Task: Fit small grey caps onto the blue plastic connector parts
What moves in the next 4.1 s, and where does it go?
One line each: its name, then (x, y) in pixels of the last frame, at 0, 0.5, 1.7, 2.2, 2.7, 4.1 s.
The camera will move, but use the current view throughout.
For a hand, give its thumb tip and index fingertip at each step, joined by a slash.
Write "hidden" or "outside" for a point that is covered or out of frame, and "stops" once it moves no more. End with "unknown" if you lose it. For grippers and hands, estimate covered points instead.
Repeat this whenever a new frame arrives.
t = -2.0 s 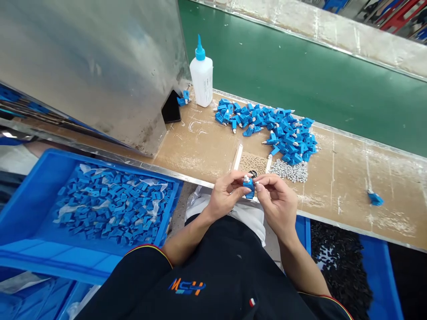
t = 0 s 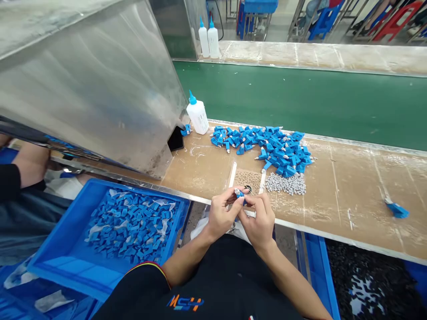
blue plastic connector: (240, 195) (334, 194) (375, 211) stops
blue plastic connector: hidden (226, 140) (227, 176) (226, 181) (223, 183) (240, 191)
left hand: (243, 198)/(247, 190) (224, 148)/(233, 149) (229, 175)/(229, 172) (226, 178)/(227, 175) (221, 181)/(222, 177) (231, 189)/(232, 183)
right hand: (241, 200)/(240, 202) (330, 193)/(333, 198) (289, 198)/(289, 202) (265, 195)/(265, 200) (254, 194)/(258, 199) (236, 185)/(235, 189)

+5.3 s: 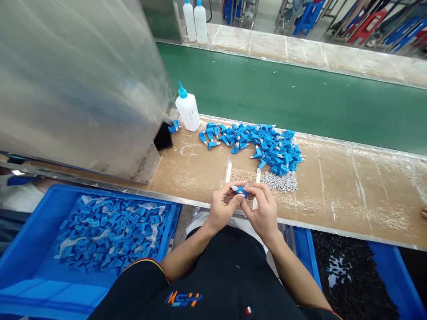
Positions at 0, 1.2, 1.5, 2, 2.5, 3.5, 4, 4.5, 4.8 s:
blue plastic connector: (242, 191) (371, 209) stops
blue plastic connector: hidden (223, 158) (210, 180) (211, 178) (206, 182) (208, 184) (207, 183) (205, 184) (204, 184)
left hand: (244, 194)/(245, 184) (225, 161)/(217, 158) (214, 178)/(208, 175) (216, 176)/(210, 175) (210, 177)/(206, 177) (213, 179)/(214, 178) (210, 176)/(212, 175) (210, 179)/(212, 177) (211, 181)/(212, 178)
right hand: (243, 194)/(243, 192) (301, 194)/(303, 196) (283, 191)/(283, 195) (290, 190)/(291, 196) (292, 196)/(293, 199) (261, 196)/(262, 202) (260, 195)/(261, 199) (241, 194)/(243, 198) (239, 194)/(241, 199)

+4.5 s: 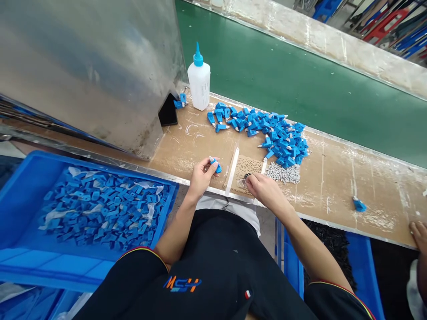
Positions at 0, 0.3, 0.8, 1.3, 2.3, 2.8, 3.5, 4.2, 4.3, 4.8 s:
blue plastic connector: (216, 166) (215, 167) (244, 175) (245, 177) (256, 176) (304, 176) (360, 204) stops
blue plastic connector: hidden hidden hidden hidden hidden hidden (220, 147) (223, 162) stops
left hand: (220, 162)/(220, 161) (221, 164)/(220, 162) (246, 178)/(239, 172) (247, 180)/(241, 173) (255, 182)/(257, 167) (243, 144)/(245, 138) (224, 148)/(218, 145) (227, 163)/(223, 160) stops
right hand: (247, 181)/(248, 185) (245, 180)/(246, 186) (249, 174)/(248, 178) (249, 175)/(248, 180) (251, 180)/(252, 178) (294, 178)/(294, 177) (289, 188)/(287, 188) (269, 186)/(268, 190) (266, 184)/(265, 189) (266, 185)/(265, 189)

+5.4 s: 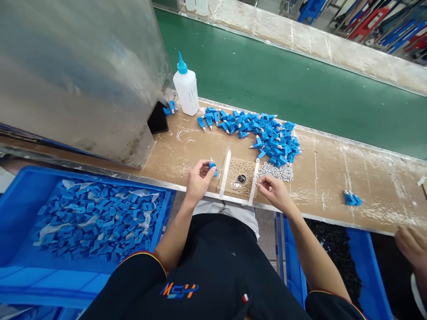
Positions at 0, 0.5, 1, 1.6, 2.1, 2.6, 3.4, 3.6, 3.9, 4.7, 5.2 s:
blue plastic connector: (213, 168) (208, 168) (220, 173) (236, 182) (233, 185) (238, 190) (273, 182) (339, 193) (364, 198) stops
blue plastic connector: hidden hidden hidden hidden hidden hidden hidden (200, 118) (199, 134) (219, 172) (220, 176)
left hand: (216, 169)/(213, 166) (210, 168)/(207, 166) (224, 174)/(219, 170) (239, 185)/(234, 178) (234, 186)/(237, 182) (240, 197)/(241, 185) (211, 151)/(217, 148) (200, 126)/(207, 121) (198, 136)/(196, 135) (221, 172)/(219, 167) (222, 176)/(219, 172)
right hand: (257, 184)/(257, 188) (238, 181)/(240, 188) (242, 179)/(242, 184) (240, 180)/(240, 184) (239, 185)/(238, 189) (238, 195)/(239, 192) (275, 187)/(276, 183) (338, 190)/(337, 194) (362, 193)/(366, 200) (288, 183)/(286, 183) (287, 182)/(285, 185)

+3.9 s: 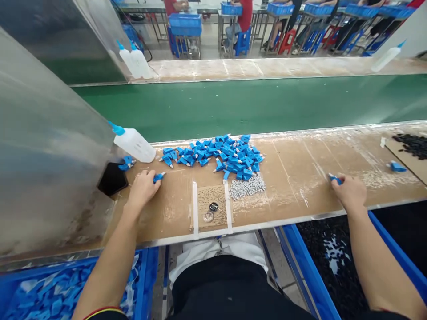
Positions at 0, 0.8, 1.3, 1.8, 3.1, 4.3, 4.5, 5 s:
blue plastic connector: (158, 178) (180, 213) (182, 217) (184, 217) (181, 220) (182, 238) (186, 239) (189, 241)
left hand: (157, 180)/(156, 180) (180, 212)/(182, 206) (182, 216)/(184, 211) (185, 216)/(186, 212) (182, 219)/(187, 214) (187, 238)/(188, 227) (191, 240)/(191, 229) (196, 238)/(198, 231)
right hand: (332, 176)/(337, 182) (261, 193)/(260, 193) (260, 192)/(259, 196) (264, 195)/(264, 198) (229, 207)/(232, 211) (191, 233)/(192, 238) (193, 234)/(194, 238) (196, 236)/(195, 242)

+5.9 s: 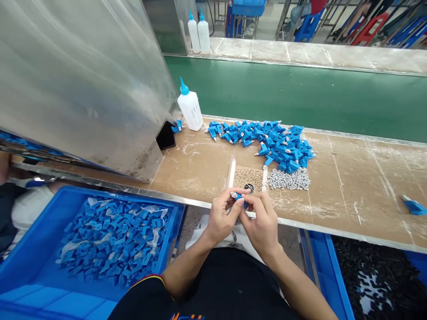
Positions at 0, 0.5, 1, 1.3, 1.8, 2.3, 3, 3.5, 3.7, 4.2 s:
blue plastic connector: (240, 199) (389, 201) stops
blue plastic connector: hidden hidden (224, 152) (222, 184) (222, 189) (223, 189) (220, 190) (220, 191) (218, 191) (231, 204)
left hand: (246, 201)/(250, 193) (225, 141)/(229, 137) (224, 155)/(226, 151) (224, 183)/(224, 179) (225, 189)/(226, 185) (225, 188)/(226, 185) (222, 189)/(224, 185) (222, 189)/(223, 186) (219, 190)/(220, 187) (234, 207)/(232, 200)
right hand: (242, 202)/(239, 200) (382, 199)/(382, 197) (287, 191)/(284, 193) (282, 189)/(281, 193) (271, 195)/(270, 200) (269, 196)/(268, 201) (255, 196)/(255, 200) (244, 192)/(246, 197) (245, 190)/(246, 196) (236, 203)/(236, 208)

